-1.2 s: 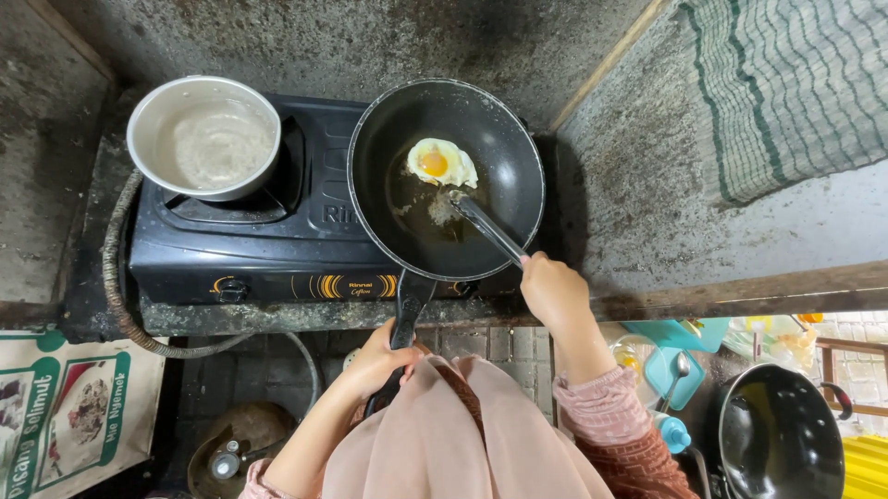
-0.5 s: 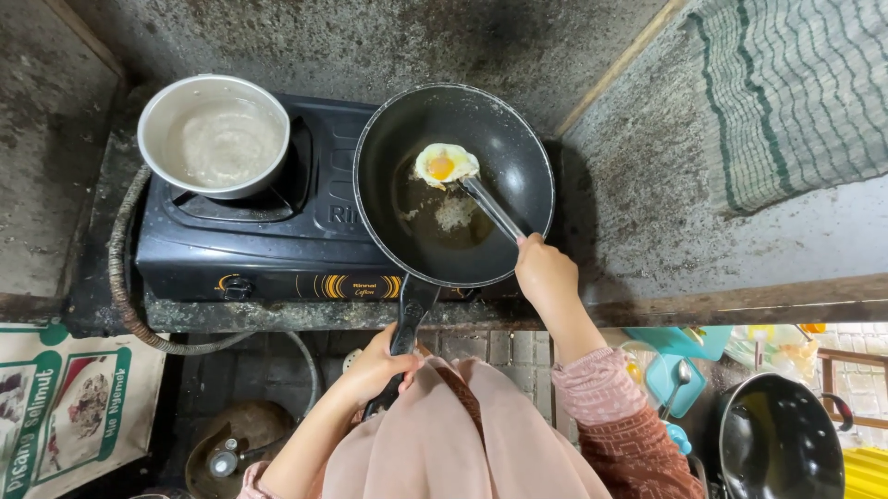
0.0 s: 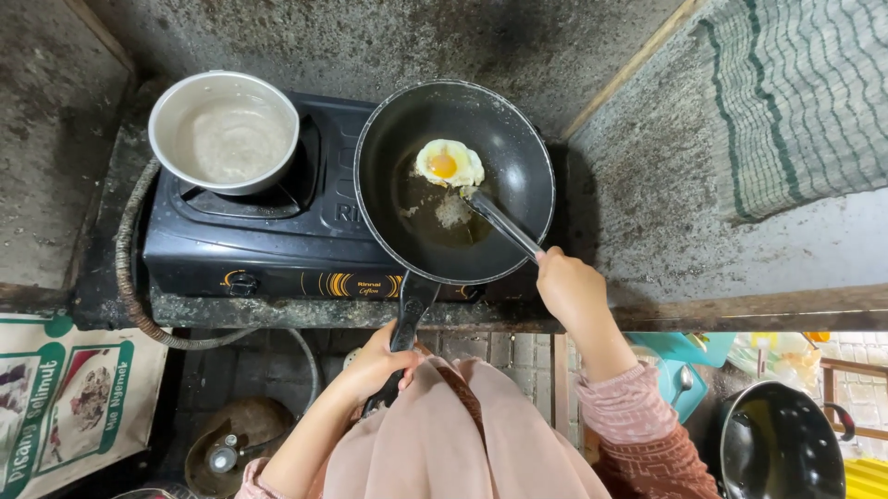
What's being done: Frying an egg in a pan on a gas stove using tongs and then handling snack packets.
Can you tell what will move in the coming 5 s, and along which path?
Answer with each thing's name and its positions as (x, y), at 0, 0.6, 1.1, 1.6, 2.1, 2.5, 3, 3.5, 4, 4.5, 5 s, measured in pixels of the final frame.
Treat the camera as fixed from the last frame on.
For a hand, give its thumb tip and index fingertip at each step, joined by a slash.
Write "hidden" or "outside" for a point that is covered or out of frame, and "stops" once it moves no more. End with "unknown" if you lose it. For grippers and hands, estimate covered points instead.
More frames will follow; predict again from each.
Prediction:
metal tongs: (508, 227) (492, 207) (502, 232) (559, 209) (575, 212) (577, 220) (586, 227) (576, 226) (509, 187) (513, 182) (560, 189)
black frying pan: (455, 183) (458, 179) (461, 182) (461, 187) (468, 181) (459, 181) (476, 169) (487, 161) (490, 159) (499, 159) (498, 158)
fried egg: (448, 164) (452, 158) (455, 164) (462, 173) (468, 168) (467, 171) (483, 159) (491, 146) stops
left hand: (421, 360)/(418, 344) (421, 361)/(419, 344) (423, 361)/(419, 344) (424, 358)/(421, 341) (426, 347)/(423, 331) (421, 341)/(416, 322) (450, 313)/(445, 299) (474, 300)/(467, 288) (483, 298)/(477, 288) (485, 300)/(478, 290) (484, 289)/(478, 288)
right hand: (540, 259)/(555, 272) (521, 247)/(535, 256) (538, 265)/(551, 283) (597, 258)/(608, 268) (605, 265)/(616, 272) (607, 273)/(616, 278) (608, 284)/(622, 285) (585, 278)/(609, 274) (525, 229)/(545, 202) (523, 215)/(548, 188) (566, 228)/(595, 224)

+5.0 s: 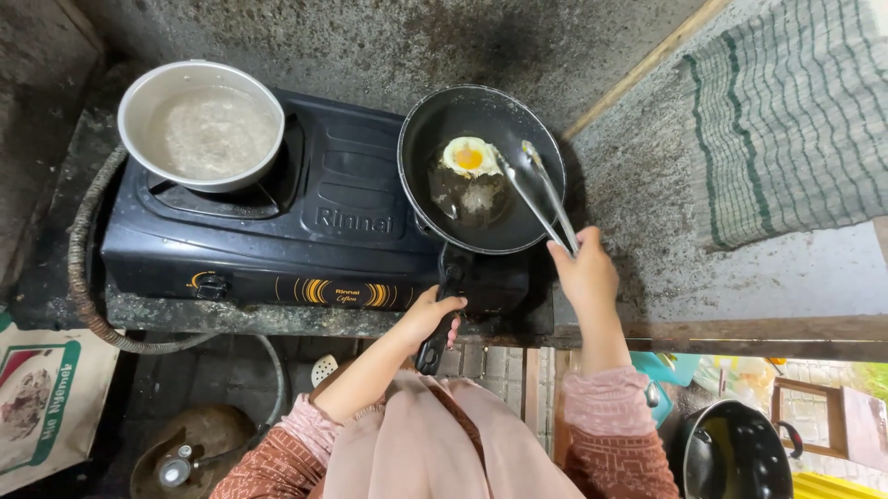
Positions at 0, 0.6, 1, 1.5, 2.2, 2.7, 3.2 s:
metal tongs: (545, 207) (562, 220) (556, 221) (554, 217) (546, 225) (538, 143) hidden
left hand: (466, 302)/(460, 302) (457, 289)/(453, 295) (453, 284)/(447, 291) (399, 318)/(403, 313) (362, 315)/(369, 308) (312, 364)/(317, 351) (166, 472)/(182, 451)
right hand: (549, 245)/(577, 242) (572, 270)/(573, 273) (565, 271)/(570, 275) (561, 271)/(569, 270) (560, 263)/(567, 259) (546, 212)/(591, 170) unknown

